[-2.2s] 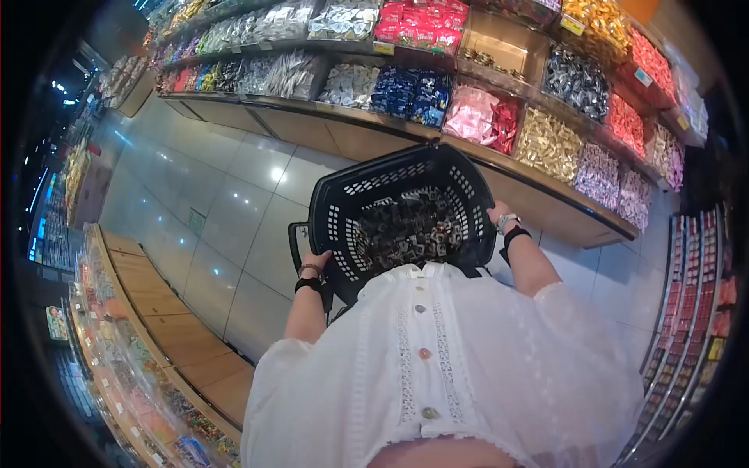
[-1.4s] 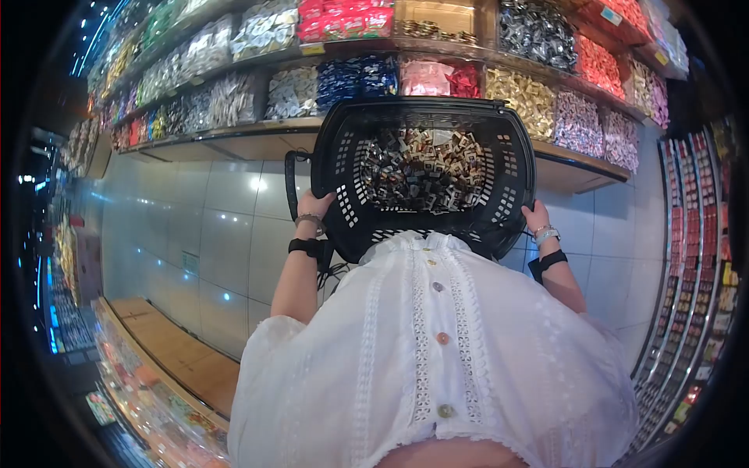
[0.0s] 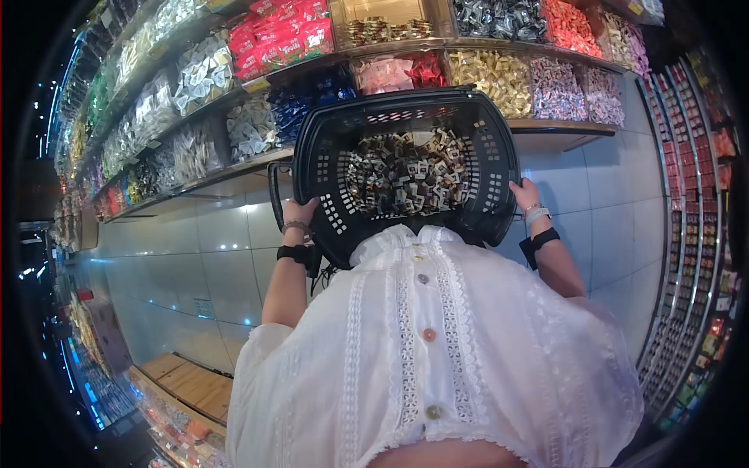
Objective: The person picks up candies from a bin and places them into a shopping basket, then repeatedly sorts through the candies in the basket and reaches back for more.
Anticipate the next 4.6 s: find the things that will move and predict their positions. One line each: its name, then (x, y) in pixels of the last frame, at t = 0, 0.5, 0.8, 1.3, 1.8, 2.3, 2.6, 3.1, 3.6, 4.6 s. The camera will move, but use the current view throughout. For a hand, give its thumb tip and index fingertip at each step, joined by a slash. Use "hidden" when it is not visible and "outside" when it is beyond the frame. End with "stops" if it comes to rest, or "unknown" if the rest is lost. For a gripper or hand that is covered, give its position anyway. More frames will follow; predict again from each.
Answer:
black plastic shopping basket: (405, 173) (411, 161) (413, 156) (408, 159) (403, 151) (403, 149) (404, 151) (403, 142) stops
handful of brown and cream wrapped candies: hidden hidden hidden hidden hidden hidden (423, 172) (410, 125) (403, 132) (403, 158)
left hand: (316, 199)/(305, 202) (318, 173)/(301, 180) (319, 172)/(306, 180) (320, 172)/(307, 176) (318, 170)/(303, 172) (318, 166)/(304, 169) (318, 167)/(304, 169) (350, 161)/(330, 123) (398, 151)/(396, 132) (404, 160)/(397, 145)
right hand: (507, 181)/(516, 184) (515, 149)/(522, 162) (517, 144)/(525, 157) (448, 113)/(438, 97) (407, 160)/(409, 142) (422, 179)/(411, 167) (430, 182)/(421, 177) (405, 135)/(402, 117) (407, 131)/(411, 108) (410, 177)/(402, 151)

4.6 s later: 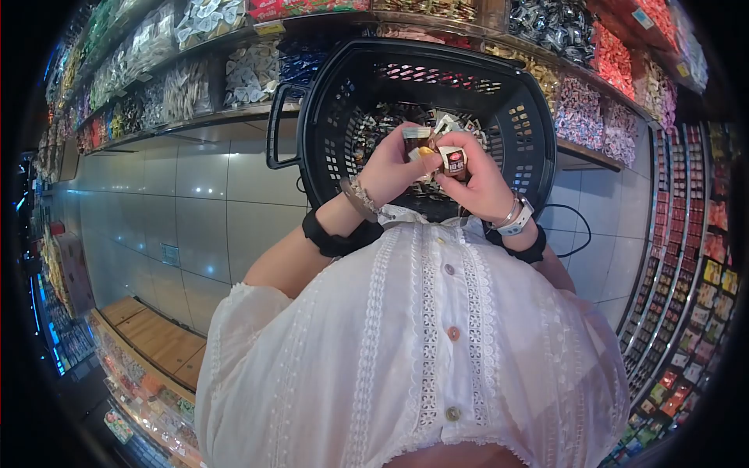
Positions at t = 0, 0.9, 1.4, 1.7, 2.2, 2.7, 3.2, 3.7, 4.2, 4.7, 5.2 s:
handful of brown and cream wrapped candies: (438, 154) (444, 149) (444, 152) (445, 158) (456, 154) (450, 145) (450, 125) (435, 118) (443, 149) (453, 171) (459, 157)
left hand: (439, 158)/(433, 137) (431, 156)/(425, 134) (436, 167)/(428, 142) (443, 172)/(433, 146) (427, 163)/(434, 151) (452, 161)/(448, 138) (452, 143)/(447, 133) (441, 135)/(440, 120) (442, 156)/(437, 121) (440, 158)/(445, 133) (430, 162)/(436, 136)
right hand: (440, 179)/(438, 147) (456, 155)/(459, 140) (457, 153)/(456, 136) (456, 156)/(449, 150) (468, 144)/(461, 131) (459, 155)/(457, 130) (454, 146)/(449, 121) (450, 137)/(446, 106) (454, 150)/(430, 140) (467, 153)/(438, 164) (471, 148)/(445, 139)

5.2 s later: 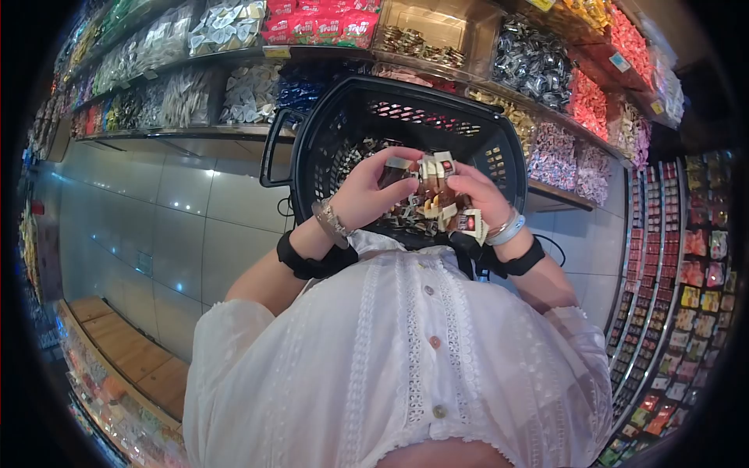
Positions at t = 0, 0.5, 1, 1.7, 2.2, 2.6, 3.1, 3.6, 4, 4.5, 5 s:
handful of brown and cream wrapped candies: (438, 183) (486, 31) (438, 29) (434, 37) (411, 34) (408, 34) hidden hidden hidden hidden hidden
small bunch of brown and cream wrapped candies: hidden (359, 151) (331, 149) (331, 150) (330, 151) (330, 152) (331, 150) (342, 130) (405, 139) (407, 161) (391, 152)
left hand: (413, 185)/(420, 164) (375, 158)/(379, 147) (341, 154)/(345, 145) (340, 153)/(344, 147) (338, 154)/(343, 148) (337, 154)/(344, 148) (338, 153)/(344, 147) (356, 138)/(357, 117) (404, 151)/(414, 118) (434, 171)/(424, 128) (394, 131)/(386, 109)
right hand: (448, 175)/(427, 168) (481, 25)/(477, 24) (440, 33)/(443, 27) (434, 41)/(432, 34) (415, 37)/(409, 25) (413, 37)/(409, 27) (428, 14)/(429, 12) (437, 37)/(424, 43) (405, 108)/(394, 114) (412, 138)/(404, 139) (413, 146)/(402, 141)

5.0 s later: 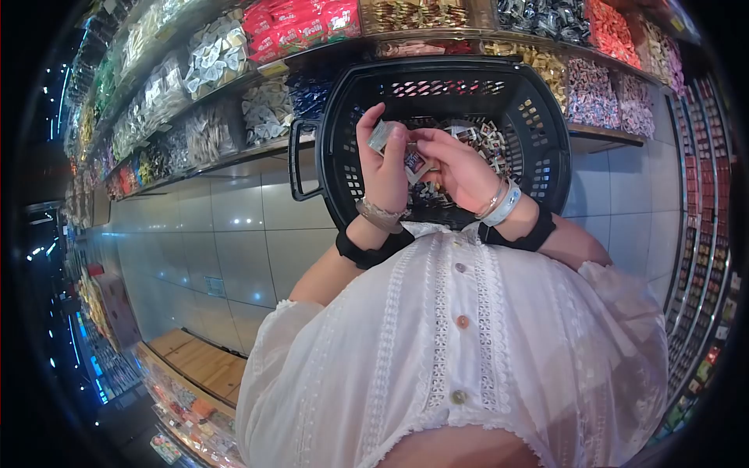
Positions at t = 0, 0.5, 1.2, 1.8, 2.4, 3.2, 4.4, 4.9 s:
small bunch of brown and cream wrapped candies: (401, 152) (407, 158) (423, 149) (427, 154) (466, 24) outside outside hidden
left hand: (397, 131)/(383, 107) (412, 139)/(407, 112) (431, 161)/(412, 110) unknown
right hand: (423, 141)/(412, 135) (421, 156)/(407, 154) (446, 145)/(428, 146) (446, 149)/(436, 143) (481, 32)/(473, 9) outside outside (433, 2)/(429, 0)

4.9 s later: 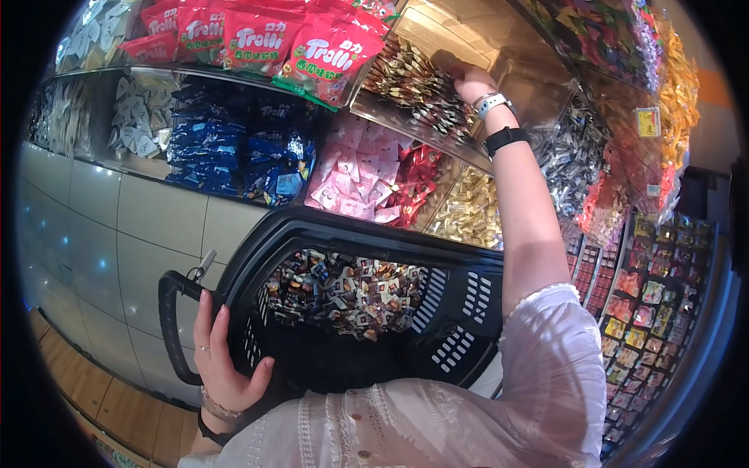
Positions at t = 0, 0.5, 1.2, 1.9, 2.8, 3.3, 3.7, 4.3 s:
handful of brown and cream wrapped candies: hidden hidden hidden (346, 315) (409, 439) (402, 443) (398, 452) (404, 447)
left hand: (269, 359)/(222, 306) (265, 359)/(224, 310) (267, 361)/(236, 315) (261, 355)/(235, 322) (388, 456)/(389, 451) (389, 455)/(397, 452) (403, 461)/(405, 453) (404, 455)/(402, 436)
right hand: (458, 79)/(451, 70) (501, 169)/(485, 141) (320, 265)/(310, 242) (348, 332)/(347, 322) (405, 434)/(411, 421) (401, 442)/(399, 426) (391, 455)/(382, 444) (415, 450)/(413, 431)

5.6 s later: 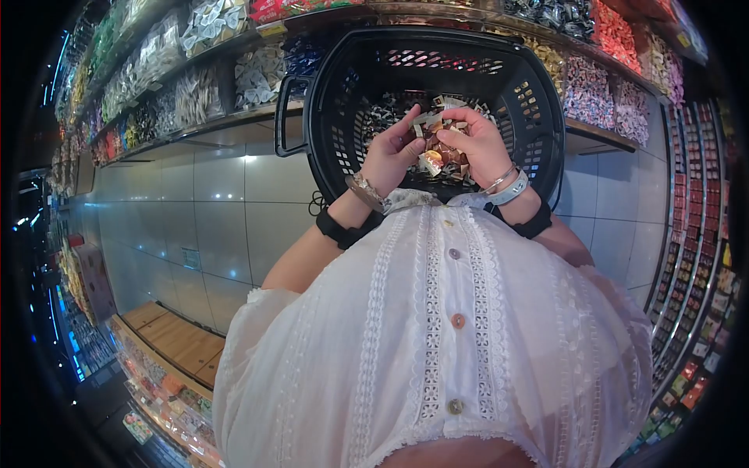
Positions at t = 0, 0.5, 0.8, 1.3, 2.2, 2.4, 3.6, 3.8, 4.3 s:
handful of brown and cream wrapped candies: (433, 143) (435, 146) (444, 164) (444, 171) (429, 138) (430, 141) (438, 140) (434, 142) (439, 147)
left hand: (424, 141)/(417, 107) (431, 149)/(429, 118) (444, 177)/(454, 148) (443, 184)/(455, 149) (437, 157)/(418, 104) (441, 161)/(417, 104) (450, 160)/(434, 103) (447, 156)/(429, 102) (447, 159)/(427, 103)
right hand: (442, 132)/(440, 117) (438, 138)/(439, 119) (438, 160)/(429, 132) (439, 173)/(429, 137) (445, 154)/(439, 132) (446, 154)/(440, 132) (446, 141)/(434, 142) stops

